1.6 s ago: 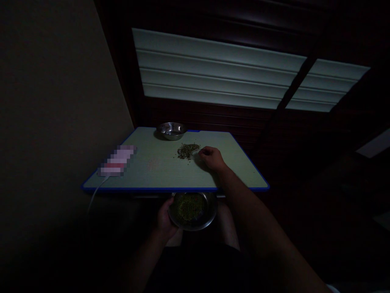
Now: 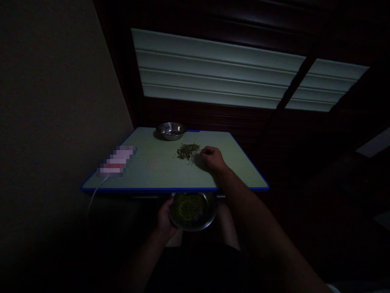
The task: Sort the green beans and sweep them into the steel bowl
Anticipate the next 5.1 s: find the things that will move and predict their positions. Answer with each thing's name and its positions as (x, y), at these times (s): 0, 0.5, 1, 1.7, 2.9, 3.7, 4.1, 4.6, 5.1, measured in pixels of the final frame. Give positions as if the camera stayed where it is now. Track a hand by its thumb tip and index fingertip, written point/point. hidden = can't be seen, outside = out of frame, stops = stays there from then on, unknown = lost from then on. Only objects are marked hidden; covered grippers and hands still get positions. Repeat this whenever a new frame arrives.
clear plastic scraper: (196, 156) (196, 155) (195, 158) (189, 163) (185, 181) (194, 152) (197, 151) (200, 155) (199, 155)
right hand: (201, 155)/(201, 156) (202, 155)/(201, 156) (201, 156)/(200, 157) (195, 162)/(197, 163) (196, 183)/(194, 182) (197, 152)/(198, 152) (203, 153)/(201, 153) (205, 155)/(203, 155) (203, 158)/(200, 155)

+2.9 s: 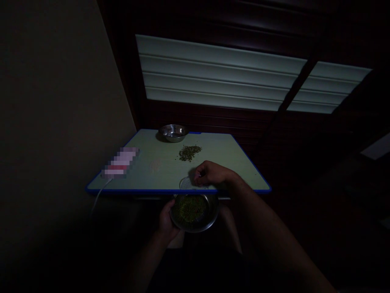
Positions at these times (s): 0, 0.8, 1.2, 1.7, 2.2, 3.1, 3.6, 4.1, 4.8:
clear plastic scraper: (186, 182) (195, 153) (199, 152) (202, 157) (200, 157) (196, 161) (190, 165) (185, 164) (183, 164)
right hand: (198, 184)/(196, 184) (199, 153)/(200, 154) (204, 154)/(203, 155) (207, 157)/(205, 157) (205, 160)/(202, 157) (201, 163)/(200, 164) (195, 167)/(197, 170) (189, 169)/(192, 169) (185, 171)/(188, 171)

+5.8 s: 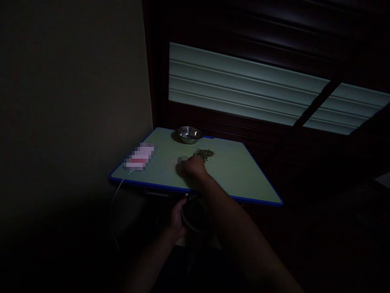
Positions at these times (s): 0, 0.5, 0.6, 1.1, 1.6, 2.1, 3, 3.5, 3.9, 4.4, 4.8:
clear plastic scraper: (183, 161) (201, 154) (205, 153) (211, 157) (209, 160) stops
right hand: (182, 164)/(185, 168) (202, 158)/(206, 161) (208, 157)/(211, 157) (215, 159)/(215, 159) (214, 161)/(212, 161) stops

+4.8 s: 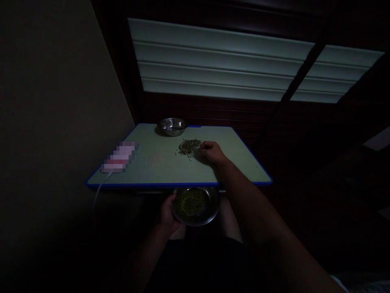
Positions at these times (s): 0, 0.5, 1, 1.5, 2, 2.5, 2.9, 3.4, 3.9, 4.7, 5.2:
clear plastic scraper: (197, 151) (194, 153) (195, 151) (195, 152) (195, 152) (188, 157) (189, 164) (186, 176) (192, 148) (198, 147) (198, 151)
right hand: (200, 151)/(200, 152) (198, 152)/(199, 152) (198, 152)/(198, 152) (198, 153)/(199, 153) (198, 153)/(199, 153) (193, 157)/(195, 157) (195, 166)/(196, 165) (198, 180)/(195, 179) (197, 153)/(198, 153) (203, 150)/(201, 149) (201, 150)/(201, 152)

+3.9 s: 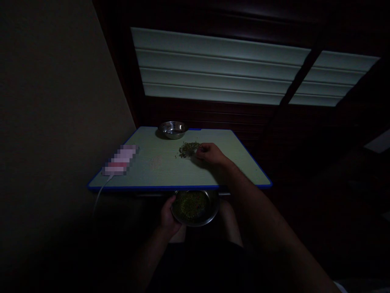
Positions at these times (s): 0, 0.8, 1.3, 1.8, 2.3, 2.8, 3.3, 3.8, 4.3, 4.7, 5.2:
clear plastic scraper: (193, 151) (198, 150) (198, 154) (201, 153) (201, 155) (200, 156) (195, 160) (201, 156) (201, 156) stops
right hand: (197, 156)/(199, 156) (203, 152)/(201, 151) (202, 153)/(201, 154) (206, 153)/(205, 154) (206, 155)/(205, 156) (205, 157)/(205, 158) (201, 161)/(202, 162) (205, 156)/(206, 159) stops

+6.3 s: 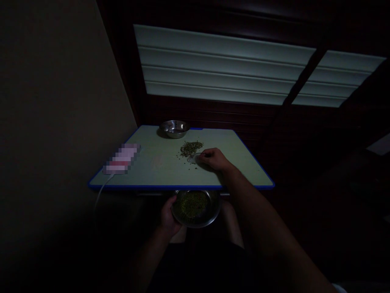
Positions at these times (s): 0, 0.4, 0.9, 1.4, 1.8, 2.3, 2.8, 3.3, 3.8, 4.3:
clear plastic scraper: (194, 159) (190, 158) (186, 153) (184, 152) (179, 156) (185, 165) (194, 160) (186, 172) (185, 180) (197, 150)
right hand: (199, 159)/(201, 162) (195, 159)/(197, 161) (190, 156)/(191, 158) (189, 156)/(190, 157) (186, 156)/(188, 157) (190, 165)/(191, 165) (201, 164)/(200, 159) (193, 175)/(194, 173) (195, 183)/(193, 180) (203, 151)/(205, 151)

